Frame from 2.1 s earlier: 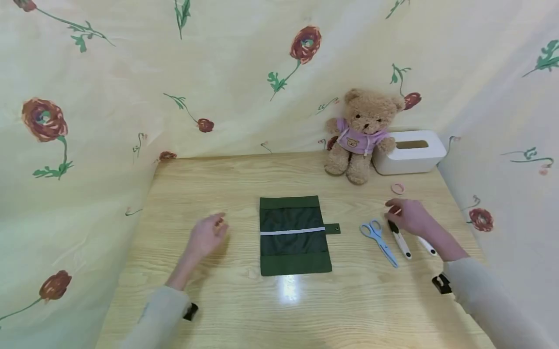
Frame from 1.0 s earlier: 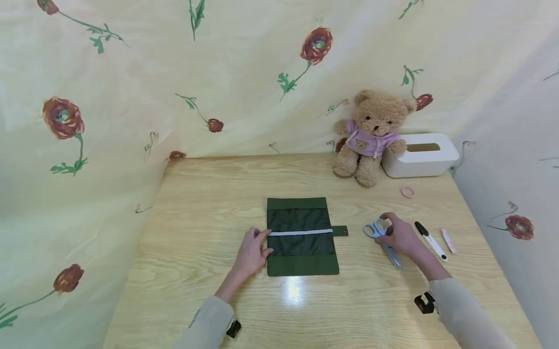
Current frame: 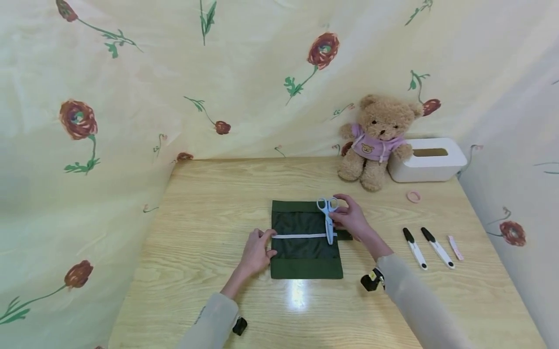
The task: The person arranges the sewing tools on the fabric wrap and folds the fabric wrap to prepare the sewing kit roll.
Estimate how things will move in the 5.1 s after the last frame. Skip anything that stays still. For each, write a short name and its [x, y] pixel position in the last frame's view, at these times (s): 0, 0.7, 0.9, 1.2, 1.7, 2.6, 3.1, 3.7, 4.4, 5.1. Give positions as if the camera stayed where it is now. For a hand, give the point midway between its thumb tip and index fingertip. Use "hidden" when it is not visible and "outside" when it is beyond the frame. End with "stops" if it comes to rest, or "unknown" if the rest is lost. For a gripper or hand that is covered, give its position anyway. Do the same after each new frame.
light blue scissors: [328, 217] [298, 209] [291, 208] [282, 209] [280, 215] [280, 224] [280, 229] [279, 233] stops
left hand: [286, 242] [285, 243] [285, 242] [285, 242] [285, 242] [285, 254] [286, 259] [285, 260] [284, 250] [290, 236]
right hand: [341, 205] [311, 198] [304, 196] [295, 198] [291, 203] [290, 213] [291, 220] [295, 219] [312, 213] [426, 232]

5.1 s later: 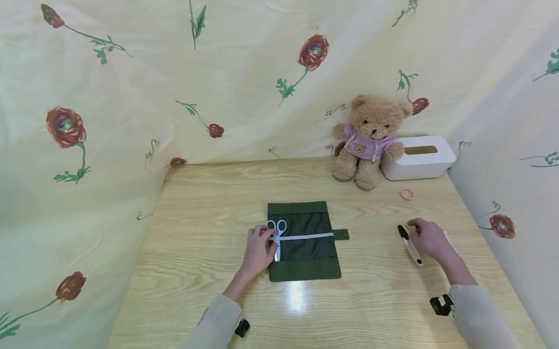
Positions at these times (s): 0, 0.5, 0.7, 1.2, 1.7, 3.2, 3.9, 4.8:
white thread snips with black cap: [410, 244] [410, 245] [410, 246] [405, 246] [380, 236] [291, 215] [290, 221] [290, 234]
right hand: [420, 228] [415, 234] [414, 235] [409, 234] [386, 224] [301, 203] [297, 211] [297, 222]

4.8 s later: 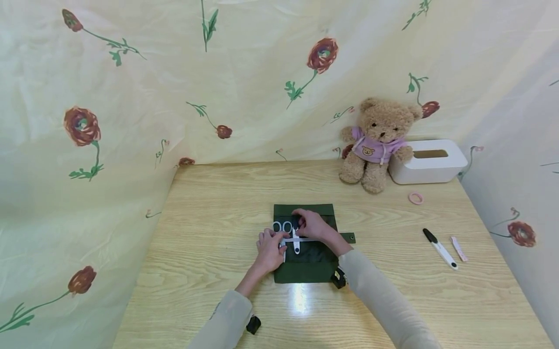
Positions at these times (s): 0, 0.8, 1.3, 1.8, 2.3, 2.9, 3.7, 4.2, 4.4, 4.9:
white thread snips with black cap: [439, 248] [439, 248] [439, 248] [439, 248] [439, 248] [438, 249] [417, 247] [373, 231] [353, 224] [323, 217]
left hand: [297, 242] [297, 243] [297, 243] [298, 240] [301, 239] [301, 240] [311, 241] [314, 243] stops
right hand: [303, 224] [304, 228] [304, 228] [351, 212] [446, 232] [444, 237] [422, 235] [382, 217] [363, 212] [333, 205]

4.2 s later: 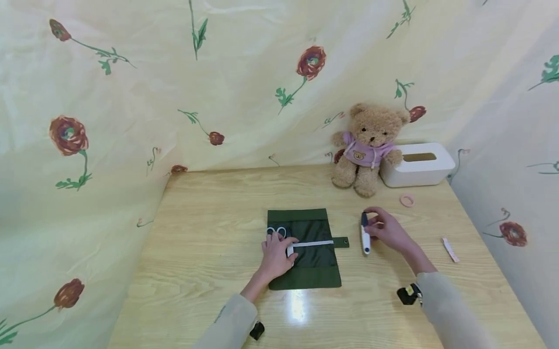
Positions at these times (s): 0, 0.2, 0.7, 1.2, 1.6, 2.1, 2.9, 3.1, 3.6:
white thread snips with black cap: [365, 234] [345, 227] [316, 221] [304, 222] [302, 224] [301, 224] [300, 234] [301, 237] [302, 243]
right hand: [374, 219] [355, 215] [326, 209] [315, 210] [312, 212] [311, 212] [309, 221] [309, 222] [309, 228]

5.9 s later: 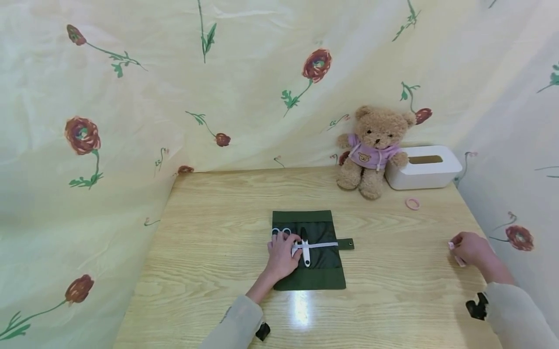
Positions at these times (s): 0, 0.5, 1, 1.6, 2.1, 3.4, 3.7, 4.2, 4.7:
small pink seam ripper: hidden [441, 252] [401, 236] [356, 227] [325, 229] [315, 238] [316, 242] [317, 246] [318, 249]
left hand: [311, 245] [316, 246] [320, 248] stops

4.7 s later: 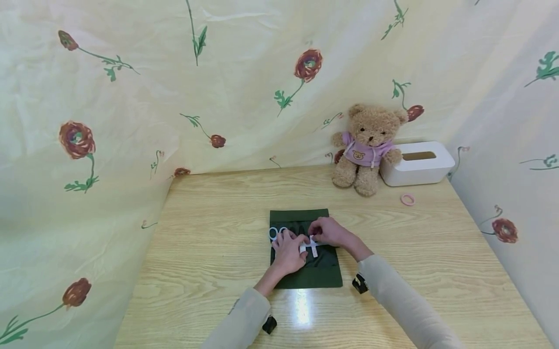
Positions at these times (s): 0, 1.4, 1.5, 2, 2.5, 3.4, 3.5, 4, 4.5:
light blue scissors: [277, 234] [290, 264] [293, 265] [304, 275] [303, 274] [288, 243] stops
small pink seam ripper: [314, 246] [308, 234] [307, 233] [300, 238] stops
left hand: [317, 248] [288, 231] [287, 234] [285, 262] [284, 268] [275, 241] [276, 239] [300, 256] [299, 259]
right hand: [320, 236] [335, 277] [339, 273] [347, 267] [346, 260] [341, 241] [340, 238] [337, 235] [329, 252]

